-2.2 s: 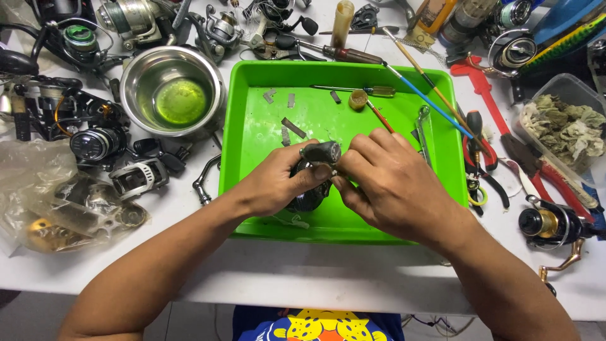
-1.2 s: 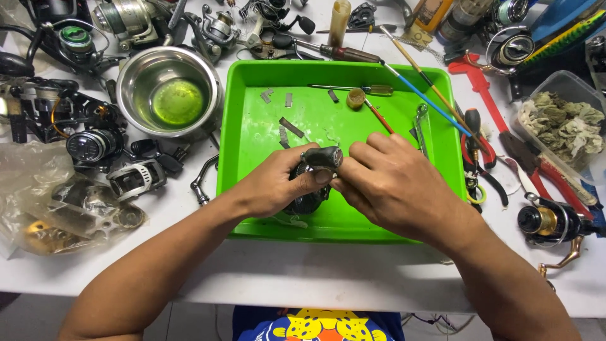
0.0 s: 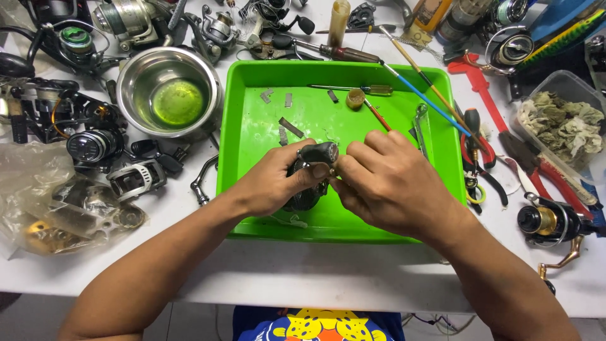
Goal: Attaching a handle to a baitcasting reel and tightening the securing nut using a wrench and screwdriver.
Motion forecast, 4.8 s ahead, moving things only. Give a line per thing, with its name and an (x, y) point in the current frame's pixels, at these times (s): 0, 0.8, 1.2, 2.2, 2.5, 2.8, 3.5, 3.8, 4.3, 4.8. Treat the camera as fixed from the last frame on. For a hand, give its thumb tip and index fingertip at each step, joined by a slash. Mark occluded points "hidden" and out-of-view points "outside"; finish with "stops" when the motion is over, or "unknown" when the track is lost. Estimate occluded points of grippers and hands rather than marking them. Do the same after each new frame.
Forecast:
black baitcasting reel with double-knob handle: (307, 184) (309, 183) (308, 180) (311, 134) (305, 142) (312, 155) stops
left hand: (325, 169)/(325, 172) (326, 168)/(317, 173) (329, 165)/(317, 169) (344, 102)/(362, 110) (336, 106)/(348, 126) (350, 133)/(355, 137) (350, 131)/(347, 145) (349, 128)/(348, 143) (350, 120)/(332, 146) (345, 114)/(327, 143)
right hand: (330, 176)/(351, 173) (329, 173)/(353, 168) (335, 173)/(354, 169) (351, 120)/(370, 130) (344, 134)/(359, 133) (354, 153)/(345, 135) (353, 150)/(370, 143) (354, 147)/(363, 142) (351, 130)/(366, 144) (356, 141)/(361, 136)

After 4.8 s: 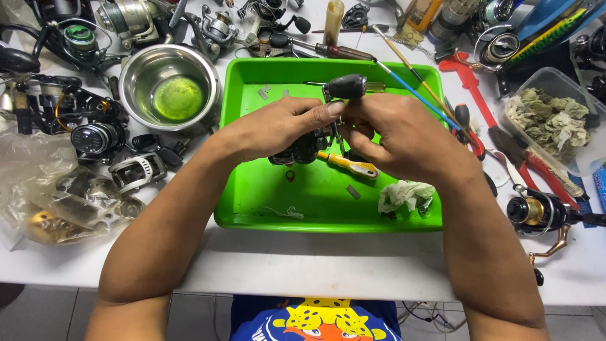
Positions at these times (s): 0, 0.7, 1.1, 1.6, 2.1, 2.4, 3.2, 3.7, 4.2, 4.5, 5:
right hand: (349, 131)/(354, 126) (342, 128)/(346, 122) (338, 131)/(345, 130) (338, 130)/(343, 128) (344, 129)/(344, 124) (341, 129)/(346, 124) (342, 129)/(343, 126) (343, 130)/(344, 125) (344, 129)/(349, 129) (341, 127)/(338, 125) (345, 131)/(348, 120)

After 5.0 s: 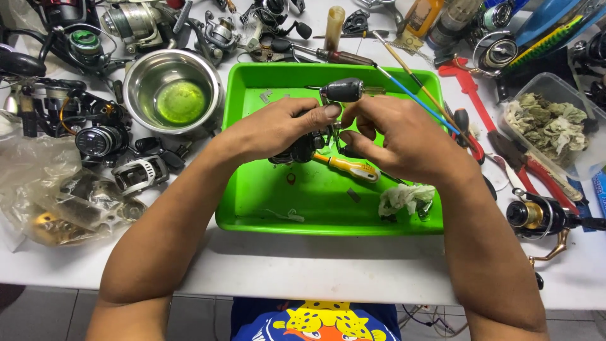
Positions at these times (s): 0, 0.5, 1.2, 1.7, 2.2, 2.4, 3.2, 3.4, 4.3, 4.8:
black baitcasting reel with double-knob handle: (301, 143) (301, 148) (300, 147) (299, 148) (298, 148) (306, 141) (307, 143) (309, 143) (317, 132) (339, 168)
left hand: (342, 107)/(324, 134) (343, 109)/(326, 138) (335, 113)/(343, 126) (335, 113)/(346, 131) (331, 109)/(328, 146) (345, 112)/(317, 134) (336, 104)/(355, 112) (338, 105)/(354, 111) (324, 99)/(344, 116) (346, 192)/(356, 157)
right hand: (345, 135)/(348, 124) (342, 135)/(344, 129) (343, 139)/(339, 126) (339, 135)/(341, 127) (340, 136)/(343, 131) (345, 124)/(344, 130) (343, 123)/(363, 130) (348, 119)/(359, 126) (361, 121)/(353, 101) (376, 132)/(365, 123)

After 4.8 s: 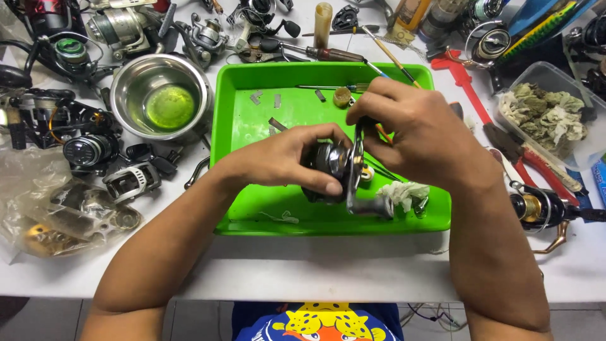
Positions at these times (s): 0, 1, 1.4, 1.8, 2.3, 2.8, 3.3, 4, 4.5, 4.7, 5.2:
black baitcasting reel with double-knob handle: (330, 169) (318, 155) (302, 163) (305, 174) (309, 179) (315, 164) (319, 179) (317, 165) (309, 162) (309, 162) (306, 155)
small metal handle nut: (353, 106) (355, 103) (355, 103) (355, 101) (361, 103) (362, 102) (359, 108) (339, 137) (320, 141) (320, 138) (323, 133)
left hand: (338, 192)/(348, 156) (329, 154)/(347, 122) (303, 164)/(308, 135) (312, 185)/(314, 153) (314, 184)/(320, 132) (303, 149)/(324, 122) (314, 136)/(336, 145) (330, 166)/(334, 147) (329, 168)/(326, 144) (329, 168)/(323, 141) (326, 162)/(318, 135)
right hand: (366, 130)/(354, 121) (410, 75)/(404, 36) (368, 114)/(363, 103) (361, 107)/(358, 100) (375, 112)/(370, 100) (375, 106)/(364, 101) (372, 111)/(358, 106) (352, 147)/(347, 135) (336, 157)/(336, 140) (337, 152)/(336, 136) (338, 147)/(337, 132)

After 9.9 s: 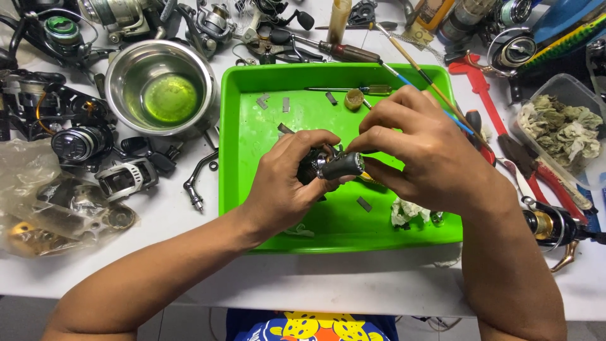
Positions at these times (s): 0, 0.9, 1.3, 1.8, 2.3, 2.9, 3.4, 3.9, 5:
black baitcasting reel with double-knob handle: (317, 165) (318, 165) (318, 165) (317, 164) (318, 164) (321, 185) (315, 189) (314, 195) (311, 170)
small metal handle nut: hidden hidden hidden hidden hidden (344, 162) (332, 160) (334, 171) hidden
left hand: (347, 176)/(336, 144) (348, 178)/(337, 144) (349, 178)/(336, 144) (349, 177)/(334, 141) (349, 175)/(336, 141) (354, 188)/(341, 161) (324, 159)/(337, 180) (331, 160)/(333, 183) (327, 154)/(330, 127)
right hand: (354, 163)/(353, 147) (362, 168)/(352, 150) (357, 168)/(351, 143) (356, 168)/(347, 144) (355, 163)/(358, 148) (349, 171)/(360, 157) (337, 172)/(357, 168) (342, 185)/(356, 178) (429, 130)/(438, 131)

